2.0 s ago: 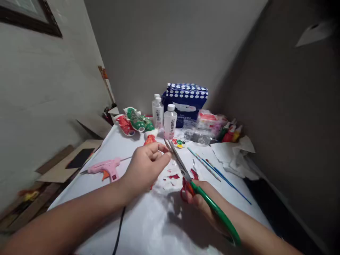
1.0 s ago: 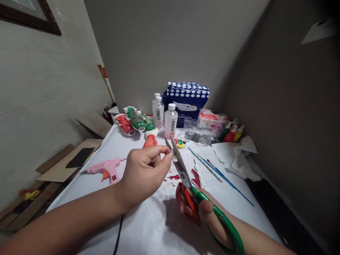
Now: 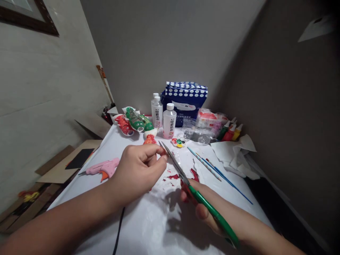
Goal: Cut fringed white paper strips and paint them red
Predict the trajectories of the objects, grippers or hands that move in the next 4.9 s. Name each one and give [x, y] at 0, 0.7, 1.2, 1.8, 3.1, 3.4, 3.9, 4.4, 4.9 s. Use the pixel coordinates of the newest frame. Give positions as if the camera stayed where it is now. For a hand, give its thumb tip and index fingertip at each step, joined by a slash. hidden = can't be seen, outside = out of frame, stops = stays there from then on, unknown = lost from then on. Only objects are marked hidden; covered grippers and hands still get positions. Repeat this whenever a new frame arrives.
large scissors with green and red handles: [190, 187] [190, 193] [192, 192] [190, 197] [192, 192] [193, 191] [190, 186] stops
small translucent white piece: [167, 157] [170, 159] [173, 159] [173, 162] [174, 163] [173, 161] [176, 158] stops
left hand: [164, 158]/[161, 169] [166, 158]/[168, 161] [168, 159]/[169, 163] [170, 161]/[169, 170] [169, 161]/[166, 171] [170, 160]/[166, 170] [175, 156]/[170, 166] [173, 151]/[166, 164] [176, 158]/[172, 167]
right hand: [192, 208]/[184, 203] [215, 205]/[185, 220] [209, 214]/[191, 216] [214, 219]/[183, 218] [203, 222]/[194, 213] [207, 222]/[194, 213] [190, 209]/[188, 208] [185, 198]/[188, 204] [208, 209]/[184, 204]

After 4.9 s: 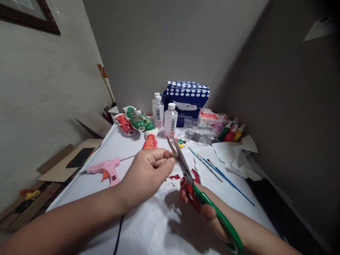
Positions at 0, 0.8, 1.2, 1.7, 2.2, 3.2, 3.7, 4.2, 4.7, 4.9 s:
left hand: [178, 159]/[174, 168] [176, 158]/[172, 168] [176, 159]/[173, 169] [177, 159]/[175, 168] [178, 158]/[173, 169] [176, 158]/[168, 170] [181, 161]/[171, 173] [177, 159]/[166, 172] stops
right hand: [211, 211]/[185, 205] [208, 207]/[185, 206] [211, 205]/[189, 207] [209, 210]/[183, 201] [208, 210]/[187, 208] [215, 205]/[187, 205] [207, 207]/[186, 206] [216, 211]/[190, 209] [214, 210]/[188, 213] [215, 214]/[190, 215]

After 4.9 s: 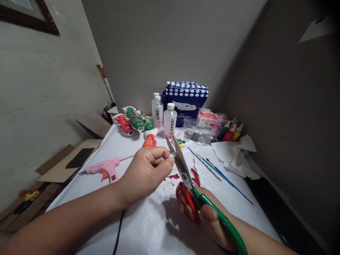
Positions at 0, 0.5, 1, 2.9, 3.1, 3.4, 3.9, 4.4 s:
large scissors with green and red handles: [191, 190] [192, 193] [192, 192] [193, 191] [193, 191] [193, 192] [220, 171] [219, 161]
small translucent white piece: [172, 156] [171, 157] [173, 159] [169, 158] [168, 158] [166, 159] [186, 184] hidden
left hand: [174, 158]/[164, 171] [171, 160]/[159, 172] [173, 162]/[160, 173] [170, 157]/[160, 168] [169, 158]/[159, 169] [168, 159]/[161, 170] [183, 185]/[181, 192] [180, 189]/[177, 197]
right hand: [213, 211]/[189, 213] [216, 218]/[188, 216] [212, 216]/[186, 213] [211, 212]/[194, 214] [206, 213]/[192, 213] [208, 214]/[195, 215] [192, 185]/[193, 179] [200, 167]/[203, 166]

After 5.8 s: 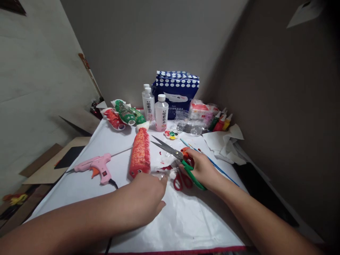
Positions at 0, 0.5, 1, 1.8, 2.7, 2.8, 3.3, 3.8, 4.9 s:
large scissors with green and red handles: [182, 159] [189, 152] [186, 150] [175, 140] [192, 155] [199, 149] [198, 148] [203, 152] [180, 178]
translucent white strip: [161, 176] [161, 176] [161, 176] [157, 182] [170, 171] [171, 166] [176, 185] [174, 179] [164, 145]
left hand: [164, 200]/[167, 175] [159, 213]/[163, 181] [159, 215]/[163, 183] [160, 216]/[164, 193] [171, 174]/[161, 188] [172, 165]/[164, 181] [176, 195]/[164, 205] [176, 182]/[169, 191] [164, 144]/[161, 158]
right hand: [183, 166]/[182, 162] [187, 160]/[184, 157] [180, 159]/[180, 154] [172, 145]/[174, 143] [175, 174]/[181, 167] [177, 171]/[183, 163] [182, 170]/[186, 165] [182, 168]/[185, 161] [188, 185]/[167, 196]

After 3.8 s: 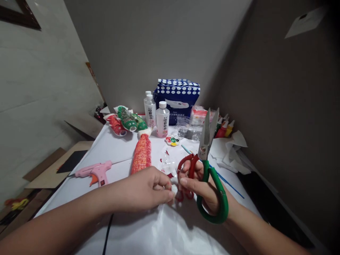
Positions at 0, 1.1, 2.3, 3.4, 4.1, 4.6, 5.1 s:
large scissors with green and red handles: [203, 161] [180, 190] [179, 187] [183, 191] [183, 192] [184, 193] [179, 191]
translucent white strip: [174, 190] [164, 154] [161, 152] [163, 155] [166, 158] [164, 158] [161, 157]
left hand: [176, 194]/[169, 203] [163, 153]/[161, 168] [159, 152]/[155, 165] [163, 158]/[157, 171] [162, 158]/[161, 170] [161, 157]/[153, 174] [160, 154]/[153, 165]
right hand: [182, 179]/[185, 171] [187, 200]/[166, 209] [196, 200]/[164, 204] [168, 203]/[162, 190] unknown

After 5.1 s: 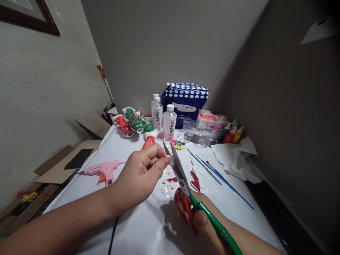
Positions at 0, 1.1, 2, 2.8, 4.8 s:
left hand: [170, 156]/[164, 167] [173, 159]/[164, 171] [176, 156]/[166, 170] [173, 157]/[163, 170] [174, 167]/[157, 184]
right hand: [202, 214]/[188, 222] [201, 216]/[179, 213] [192, 209]/[185, 216] [198, 216]/[181, 213] [208, 222]/[178, 211]

